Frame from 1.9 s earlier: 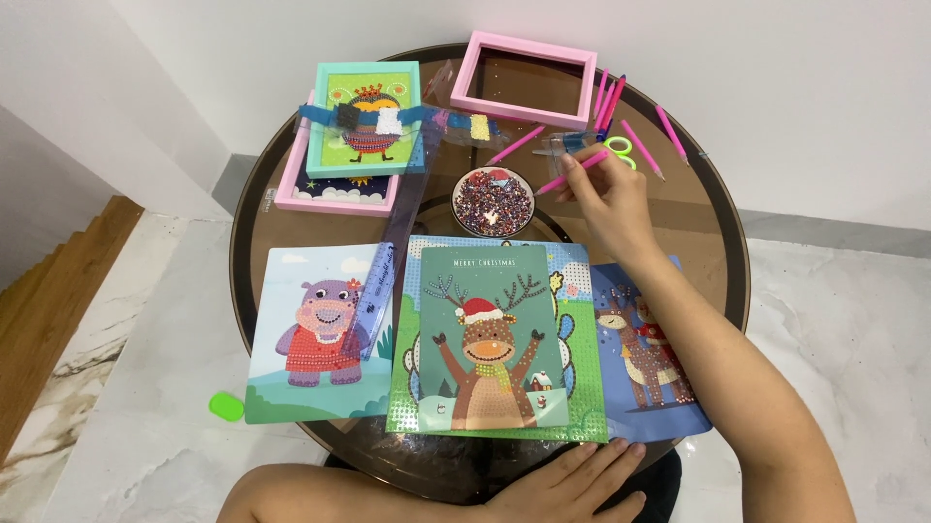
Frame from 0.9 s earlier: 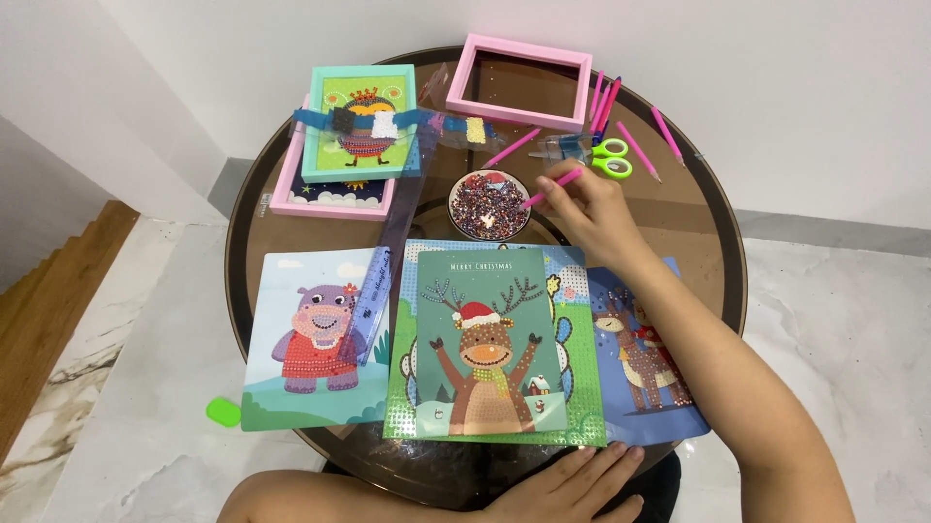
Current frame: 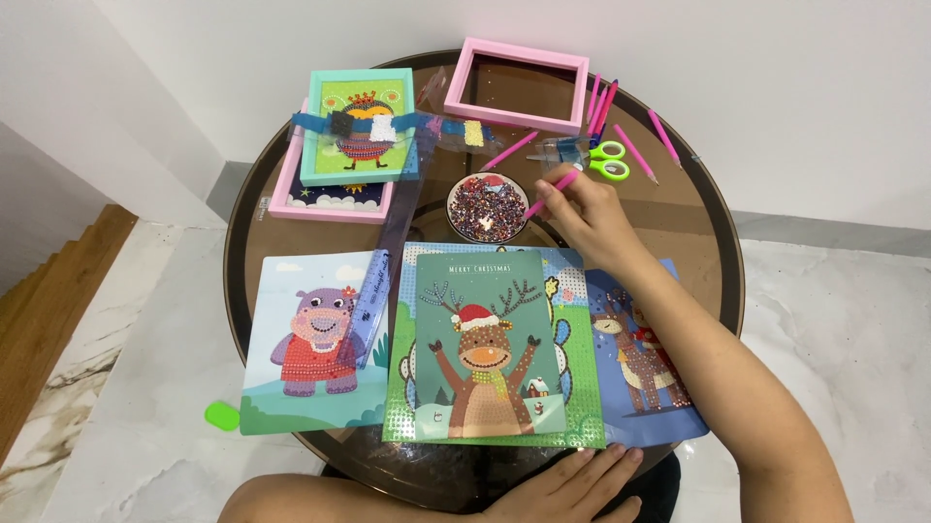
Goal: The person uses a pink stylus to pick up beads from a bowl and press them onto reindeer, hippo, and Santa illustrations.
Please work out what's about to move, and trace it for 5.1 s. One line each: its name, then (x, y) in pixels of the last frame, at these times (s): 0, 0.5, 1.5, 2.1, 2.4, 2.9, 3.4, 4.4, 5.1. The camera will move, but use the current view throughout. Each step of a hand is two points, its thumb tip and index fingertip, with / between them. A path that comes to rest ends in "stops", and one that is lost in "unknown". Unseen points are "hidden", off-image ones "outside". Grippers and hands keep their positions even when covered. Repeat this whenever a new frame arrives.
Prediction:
pink stylus: (548, 196) (549, 195) (546, 195) (547, 194) (547, 195) (547, 196) (546, 195) (548, 195) (610, 150)
right hand: (541, 191)/(539, 195) (541, 191)/(538, 193) (540, 192)/(536, 190) (540, 191)/(538, 190) (539, 194)/(538, 192) (538, 195)/(537, 193) (541, 193)/(538, 190) (545, 190)/(541, 189) (628, 134)/(613, 137)

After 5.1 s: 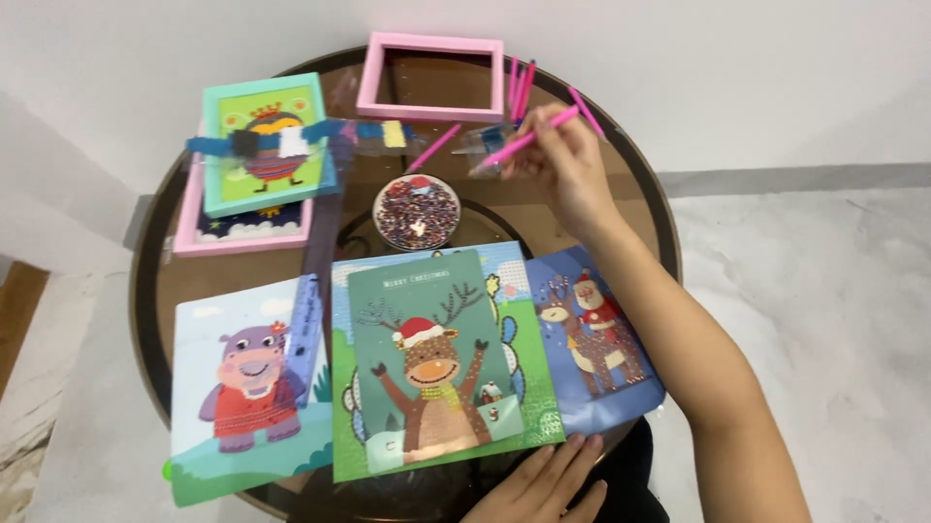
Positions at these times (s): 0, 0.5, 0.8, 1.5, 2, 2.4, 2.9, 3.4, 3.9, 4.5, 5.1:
pink stylus: (525, 139) (558, 103) (501, 146) (450, 200) (451, 205) (452, 206) (463, 186) (472, 187) (470, 191) (453, 207) (470, 191)
left hand: (577, 502)/(599, 477) (579, 494)/(597, 472) (577, 496)/(595, 471) (588, 496)/(596, 457) (580, 487)/(592, 453) (574, 476)/(594, 451) (570, 475)/(592, 451) (573, 481)/(590, 454) (572, 482)/(590, 453) (570, 476)/(592, 452) (571, 474)/(593, 452)
right hand: (540, 121)/(527, 127) (590, 81)/(553, 95) (508, 142)/(500, 145) (452, 211)/(439, 201) (452, 216)/(443, 209) (451, 216)/(445, 212) (465, 189)/(458, 182) (465, 197)/(462, 192) (465, 198)/(458, 191) (451, 217)/(443, 211) (465, 198)/(459, 195)

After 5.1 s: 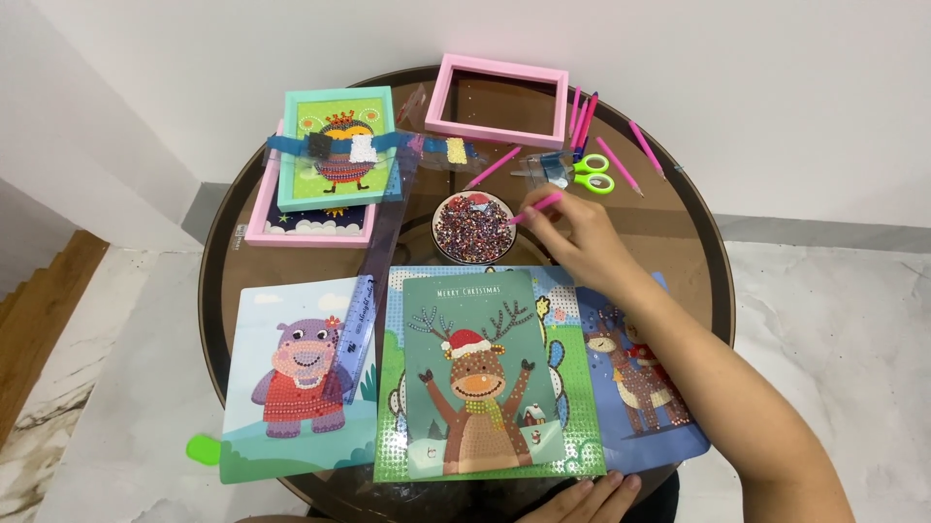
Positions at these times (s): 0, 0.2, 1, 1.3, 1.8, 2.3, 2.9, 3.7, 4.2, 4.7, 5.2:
pink stylus: (534, 209) (520, 221) (532, 212) (531, 209) (525, 213) (520, 218) (533, 209) (750, 343) (771, 420) (773, 427) (778, 431)
left hand: (607, 503)/(632, 484) (606, 504)/(631, 482) (606, 498)/(631, 481) (606, 502)/(631, 483) (607, 499)/(631, 481) (610, 499)/(631, 480) (612, 507)/(631, 486) outside/(636, 516) outside (618, 506)/outside outside
right hand: (529, 215)/(523, 212) (516, 229)/(510, 225) (525, 218)/(522, 212) (526, 216)/(523, 209) (518, 222)/(514, 217) (515, 229)/(513, 225) (531, 215)/(524, 209) (759, 339)/(739, 348) (784, 424)/(764, 421) (786, 432)/(763, 433) (796, 433)/(780, 433)

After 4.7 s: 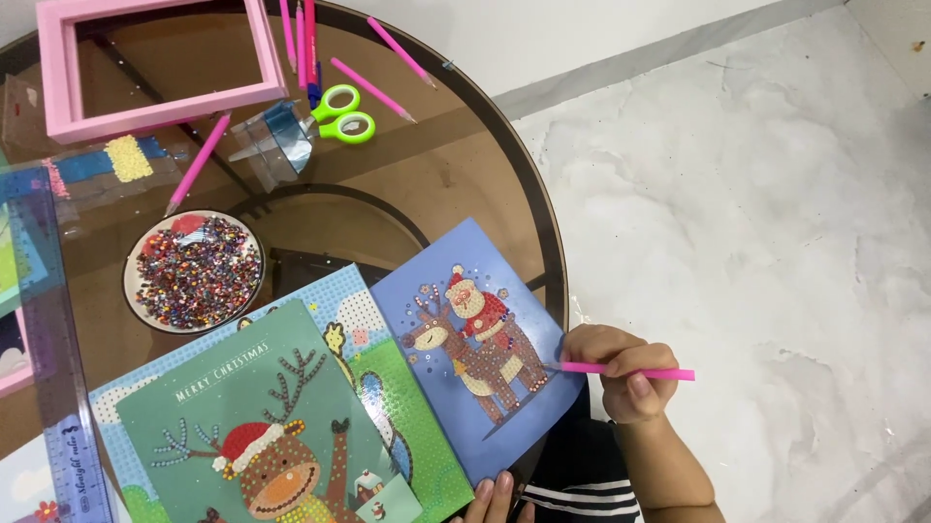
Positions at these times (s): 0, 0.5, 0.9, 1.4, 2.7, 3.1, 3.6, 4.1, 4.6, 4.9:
pink stylus: (620, 370) (625, 374) (622, 373) (625, 363) (614, 434) (593, 435) (596, 431) stops
left hand: (516, 456)/(536, 501) (536, 481)/(537, 503) (540, 490)/(537, 505) (542, 495)/(538, 504) (547, 493)/(542, 504) (547, 500)/(540, 501) (545, 488)/(543, 503) (546, 485)/(543, 502) (548, 496)/(542, 501) (547, 487)/(543, 500)
right hand: (632, 374)/(613, 379) (640, 373)/(627, 374) (637, 374)/(620, 377) (647, 361)/(628, 365) (628, 440)/(618, 434) (591, 440)/(583, 435) (593, 435)/(585, 431) (602, 437)/(591, 432) stops

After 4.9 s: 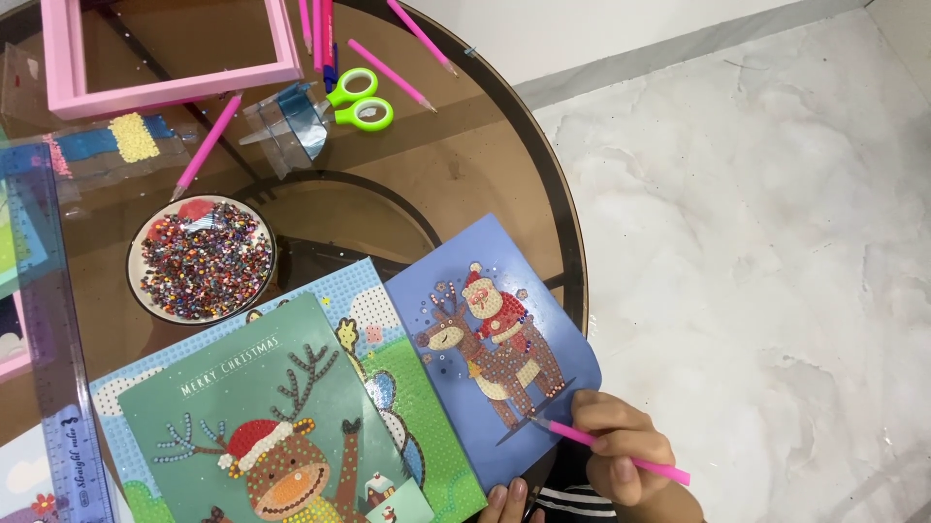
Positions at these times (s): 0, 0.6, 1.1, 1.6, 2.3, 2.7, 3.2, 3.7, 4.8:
pink stylus: (610, 446) (611, 441) (606, 430) (604, 430) (601, 425) (600, 425) (607, 423) stops
right hand: (613, 452)/(603, 446) (616, 445)/(608, 437) (609, 433)/(600, 427) (606, 431)/(598, 423) (604, 426)/(592, 419) (601, 427)/(589, 418) (616, 423)/(602, 416) (607, 425)/(594, 415) (615, 426)/(603, 419)

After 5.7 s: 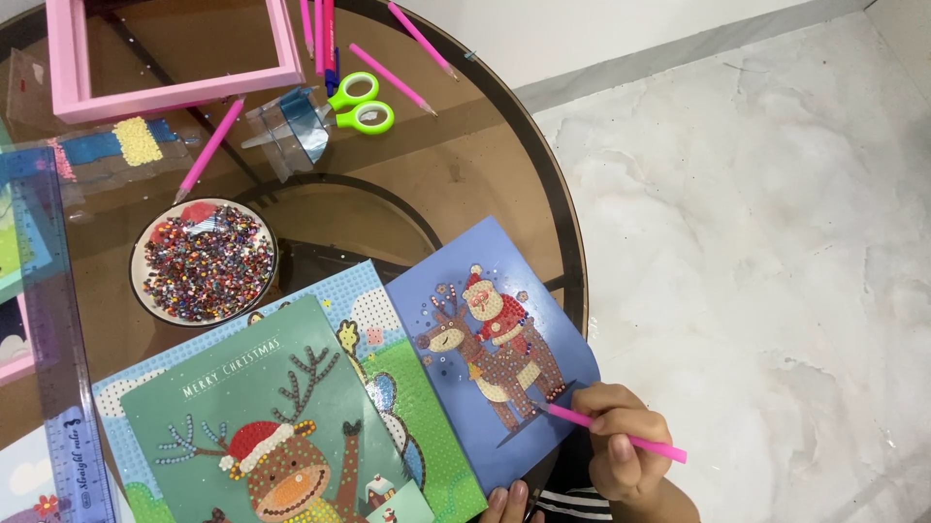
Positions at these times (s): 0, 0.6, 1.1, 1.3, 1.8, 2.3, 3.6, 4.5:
pink stylus: (608, 430) (611, 429) (610, 428) (608, 428) (606, 428) (605, 426) (596, 437) outside
left hand: (547, 498)/(542, 512) (545, 487)/(542, 512) (548, 501)/(543, 516) (549, 489)/(544, 516) (546, 496)/(544, 514) (545, 489)/(543, 513) (532, 506)/(530, 503) outside
right hand: (614, 430)/(601, 426) (620, 430)/(606, 425) (616, 428)/(605, 425) (615, 431)/(602, 424) (610, 429)/(598, 423) (611, 427)/(597, 422) (580, 491)/(561, 460) outside

